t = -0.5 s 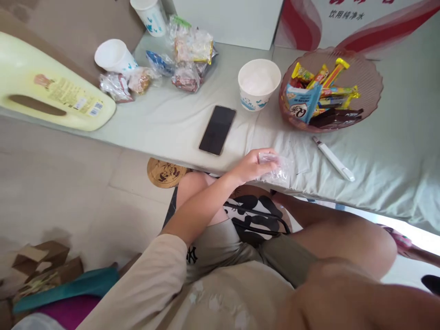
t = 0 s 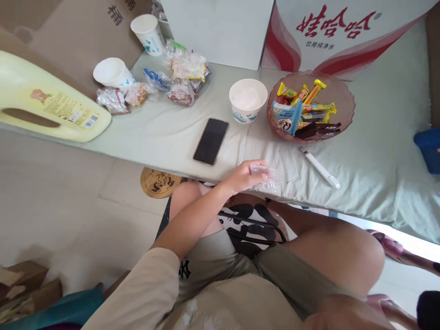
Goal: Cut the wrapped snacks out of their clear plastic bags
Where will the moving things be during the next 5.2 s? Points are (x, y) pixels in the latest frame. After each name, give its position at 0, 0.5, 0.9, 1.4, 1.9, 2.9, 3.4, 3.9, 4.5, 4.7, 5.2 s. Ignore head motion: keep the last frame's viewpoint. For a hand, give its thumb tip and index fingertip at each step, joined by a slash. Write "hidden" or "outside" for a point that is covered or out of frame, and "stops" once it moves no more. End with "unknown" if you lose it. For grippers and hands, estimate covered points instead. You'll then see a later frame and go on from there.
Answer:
clear plastic wrap: (265, 178) (252, 157) (235, 88) (242, 93) (249, 98) stops
clear plastic wrap: (182, 92) (182, 92) (182, 92) hidden hidden (181, 95) (219, 115) (282, 148) (282, 150) (274, 153) (288, 149)
red-brown snack packets: (182, 94) (182, 94) (182, 94) hidden hidden (181, 98) (221, 119) (280, 150) (279, 153) (271, 156) (287, 153)
left hand: (273, 178)/(268, 174) (260, 156)/(249, 153) (238, 97)/(238, 92) (244, 111)/(246, 112) (238, 71)/(230, 74) (178, 94)/(169, 89) (222, 110)/(207, 111) (284, 146)/(273, 146) (266, 156)/(265, 139) (270, 160)/(264, 148) (275, 158)/(270, 139)

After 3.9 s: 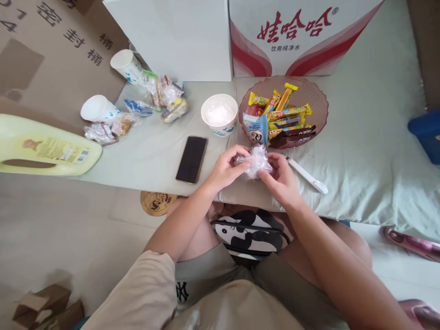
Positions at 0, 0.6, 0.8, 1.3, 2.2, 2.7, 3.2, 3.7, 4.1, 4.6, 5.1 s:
clear plastic wrap: (256, 161) (256, 162) (250, 167) (262, 163) (246, 160) (240, 155) (242, 157) (237, 152) (232, 154) (245, 158) (253, 166)
red-brown snack packets: (255, 164) (254, 166) (247, 170) (261, 167) (245, 163) (238, 156) (240, 159) (234, 153) (229, 155) (242, 161) (256, 173)
white utility knife: (307, 176) (307, 176) (307, 176) (307, 176) (307, 176) (294, 169) (267, 182) (256, 181) (283, 170) (292, 167) (299, 170)
left hand: (253, 163)/(247, 160) (236, 175)/(240, 153) (243, 177)/(240, 162) (246, 175)/(245, 152) (248, 165)/(242, 151) (248, 168)/(236, 144) (252, 172)/(237, 145) (244, 166)/(226, 139) (240, 172)/(219, 138) (245, 173)/(235, 153) (245, 170)/(237, 155)
right hand: (256, 170)/(264, 157) (257, 171)/(267, 165) (253, 178)/(264, 161) (262, 172)/(265, 163) (259, 175)/(248, 172) (286, 176)/(285, 166) (268, 198)/(266, 199) (257, 194)/(257, 194) (291, 179)/(288, 175) (298, 173)/(296, 164) (269, 186)/(268, 168)

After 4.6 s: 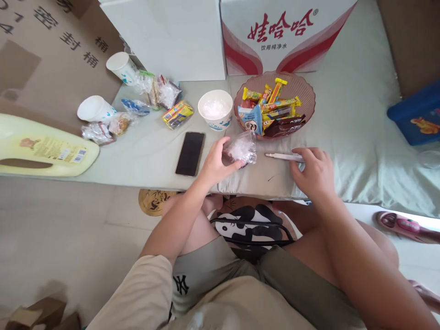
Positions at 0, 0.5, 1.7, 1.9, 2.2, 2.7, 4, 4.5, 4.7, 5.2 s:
clear plastic wrap: (241, 148) (250, 155) (253, 162) (253, 161) (259, 159) (245, 169) (249, 172) (251, 166) (251, 165) (247, 166)
red-brown snack packets: (239, 151) (252, 162) (261, 166) (261, 167) (260, 164) (260, 164) (326, 105) (290, 88) (291, 88) (292, 91)
left hand: (242, 163)/(232, 145) (242, 158)/(234, 146) (233, 158)/(233, 154) (228, 152)/(229, 152) (223, 155)/(223, 158) (211, 141)/(208, 142) (228, 151)/(224, 151) (228, 153)/(223, 154) (229, 153)/(224, 153) (224, 150)/(220, 149)
right hand: (292, 161)/(290, 153) (266, 174)/(264, 157) (282, 164)/(283, 149) (287, 160)/(284, 156) (299, 170)/(295, 171) (280, 176)/(282, 171) (308, 112)/(323, 96) (284, 80)/(303, 70) (285, 89)/(298, 86) (277, 194)/(276, 189)

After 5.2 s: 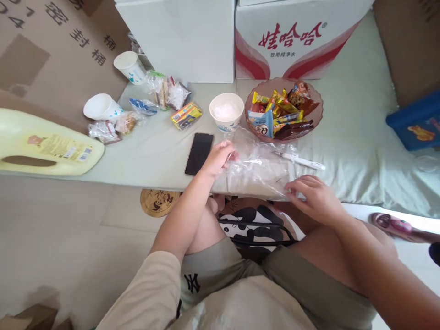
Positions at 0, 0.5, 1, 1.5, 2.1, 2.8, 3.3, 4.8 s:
clear plastic wrap: (259, 167) (261, 169) (268, 171) (266, 164) (269, 166) (279, 165) (270, 167) (266, 174)
left hand: (236, 151)/(232, 150) (234, 162)/(229, 147) (234, 177)/(232, 176) (227, 146)/(225, 151) (233, 151)/(234, 156) (241, 160)/(241, 158) (231, 161)/(232, 164) (240, 167)/(241, 152)
right hand: (288, 194)/(286, 190) (296, 188)/(294, 187) (300, 178)/(302, 178) (314, 169)/(305, 175) (304, 165)/(299, 164) (323, 153)/(312, 163) (311, 162)/(307, 165) (264, 175)/(260, 151)

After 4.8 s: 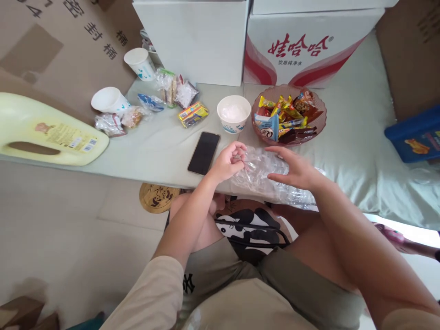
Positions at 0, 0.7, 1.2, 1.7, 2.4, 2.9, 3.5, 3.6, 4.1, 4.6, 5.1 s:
clear plastic wrap: (268, 174) (271, 176) (268, 173) (274, 171) (267, 179) (272, 163) (275, 174) (272, 171) (277, 157) (267, 165) (268, 174)
left hand: (243, 166)/(245, 152) (243, 144)/(243, 138) (263, 161)/(267, 156) (256, 160)/(250, 160) (252, 170)/(260, 162) (264, 161)/(261, 159) (254, 158)/(251, 163) (257, 163)/(252, 161) (255, 158)/(248, 155) (268, 166)/(268, 170) (219, 146)/(206, 130)
right hand: (267, 175)/(263, 152) (275, 184)/(269, 185) (274, 161)/(268, 155) (285, 164)/(286, 168) (282, 165)/(282, 150) (287, 160)/(283, 162) (304, 158)/(294, 168) (295, 160)/(291, 166) (281, 165)/(283, 165) (274, 165)/(279, 159) (269, 173)/(273, 176)

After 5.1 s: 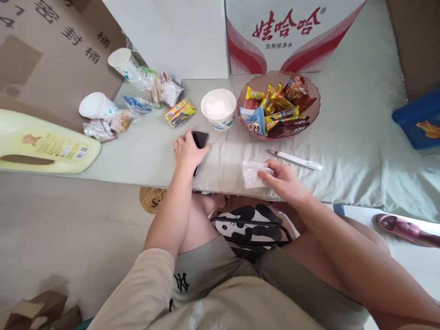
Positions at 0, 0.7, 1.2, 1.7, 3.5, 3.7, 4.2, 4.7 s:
clear plastic wrap: (256, 174) (255, 175) (255, 174) (269, 168) hidden hidden hidden hidden
white utility knife: (296, 159) (296, 159) (296, 159) (296, 159) (296, 159) (296, 159) (296, 159) (286, 160)
black smartphone: (196, 148) (197, 147) (196, 146) (186, 161) stops
plastic-wrapped yellow snack pack: (180, 113) (180, 113) (180, 113) (180, 113) (188, 93) (243, 148) (253, 160) (238, 157)
left hand: (207, 146)/(193, 130) (206, 151)/(193, 129) (208, 151)/(192, 128) (229, 139)/(224, 127) (177, 141)/(183, 148) (197, 141)/(200, 148) (252, 177)/(257, 162) (241, 175)/(241, 152)
right hand: (256, 173)/(262, 175) (256, 174)/(260, 176) (255, 174)/(261, 176) (266, 166)/(275, 165) (178, 117)/(171, 101) (230, 145)/(225, 134) (251, 169)/(255, 154) (290, 165)/(287, 161)

